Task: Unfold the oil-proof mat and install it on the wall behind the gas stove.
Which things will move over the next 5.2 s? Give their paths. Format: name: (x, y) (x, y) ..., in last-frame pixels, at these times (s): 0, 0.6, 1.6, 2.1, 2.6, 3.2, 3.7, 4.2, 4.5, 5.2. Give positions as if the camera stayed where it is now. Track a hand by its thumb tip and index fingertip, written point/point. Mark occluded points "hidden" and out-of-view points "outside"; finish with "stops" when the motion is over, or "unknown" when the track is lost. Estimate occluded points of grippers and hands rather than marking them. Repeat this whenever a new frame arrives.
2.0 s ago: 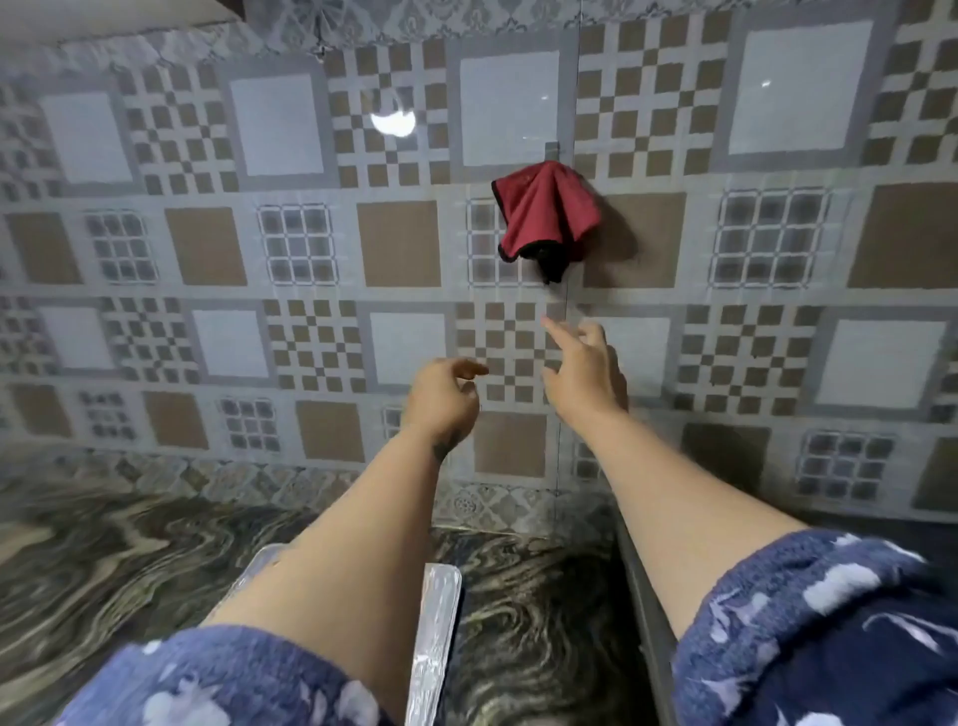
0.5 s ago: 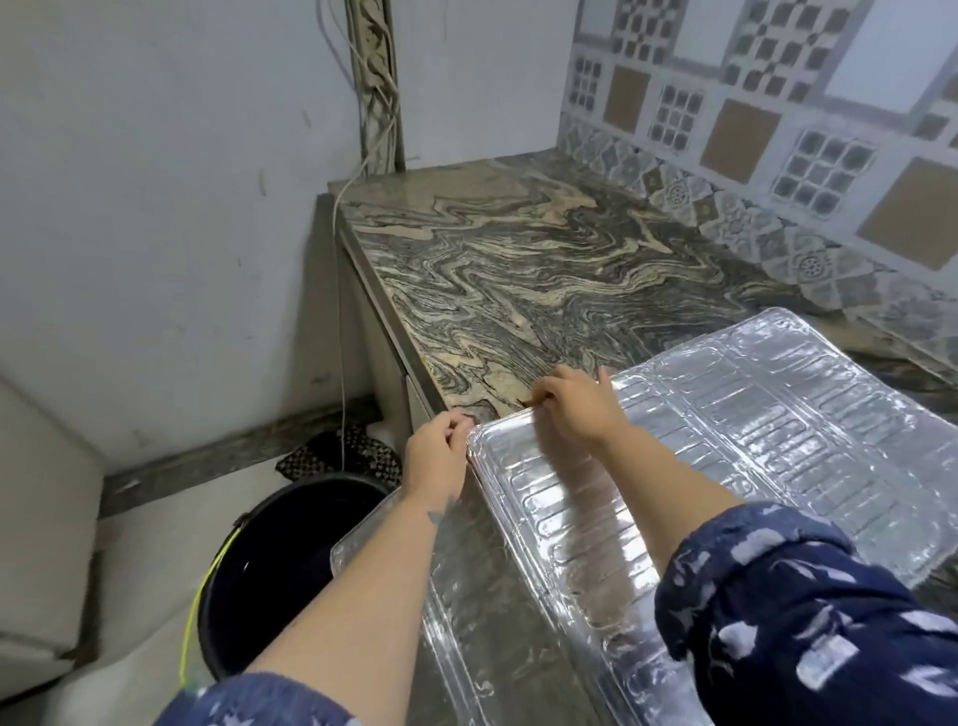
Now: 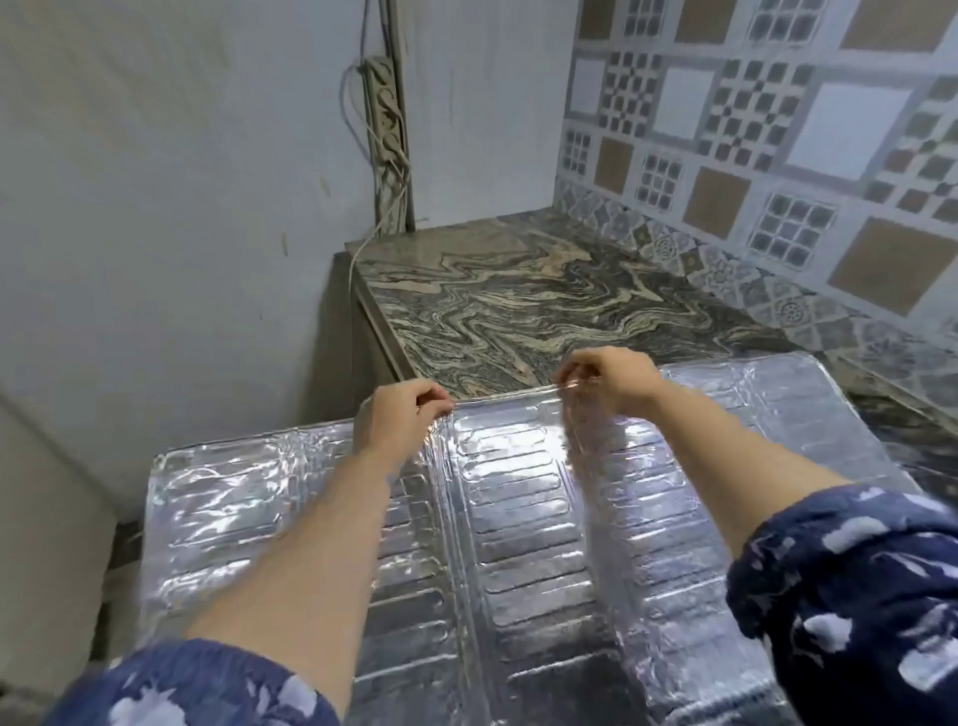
silver foil oil-proof mat: (524, 561) (484, 507) (516, 289) outside outside outside outside outside outside outside
left hand: (457, 402)/(458, 403) (368, 319)/(375, 320) (368, 95)/(374, 102) outside outside outside outside outside outside outside
right hand: (570, 390)/(556, 383) (588, 328)/(577, 318) (752, 128)/(739, 114) outside unknown

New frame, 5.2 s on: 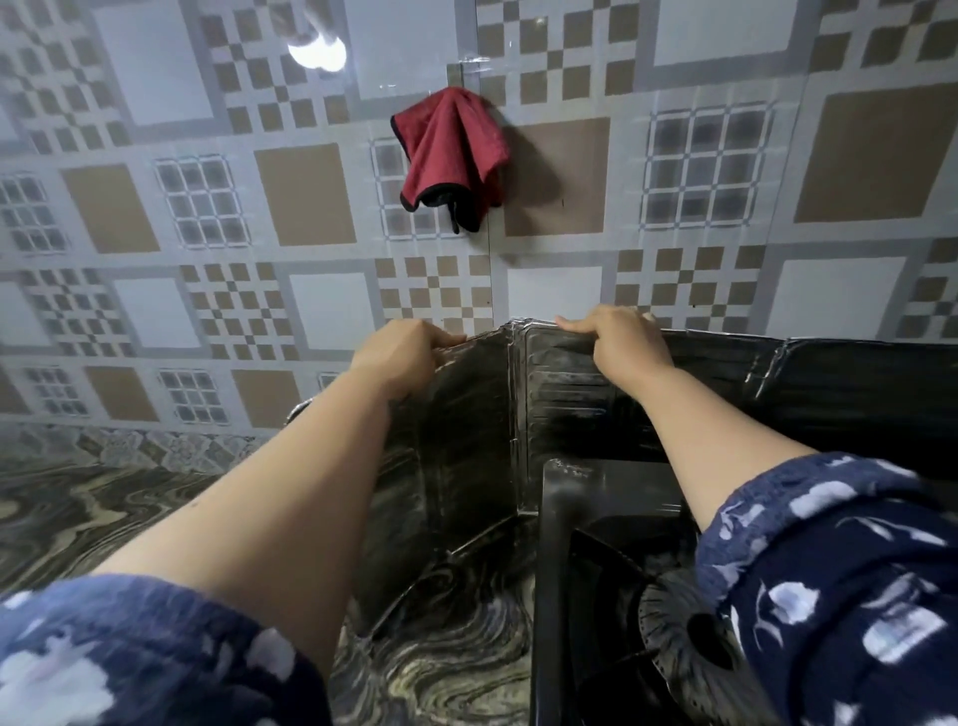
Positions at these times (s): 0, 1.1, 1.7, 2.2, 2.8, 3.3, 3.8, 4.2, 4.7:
silver foil oil-proof mat: (621, 422) (666, 414) (660, 417) (673, 417) (690, 418) (661, 437) (651, 422) (632, 417) (626, 415)
left hand: (439, 359)/(463, 334) (486, 351)/(522, 322) (507, 354)/(522, 323) (510, 375)/(530, 341) (484, 357)/(518, 337) (496, 393)/(519, 361) (526, 381)/(522, 346) (534, 374)/(530, 343) (536, 348)/(515, 332)
right hand: (622, 336)/(560, 314) (647, 335)/(609, 301) (637, 338)/(598, 303) (639, 349)/(596, 316) (665, 325)/(624, 310) (637, 328)/(592, 320) (614, 328)/(579, 325) (594, 323)/(559, 319) (583, 339)/(558, 302)

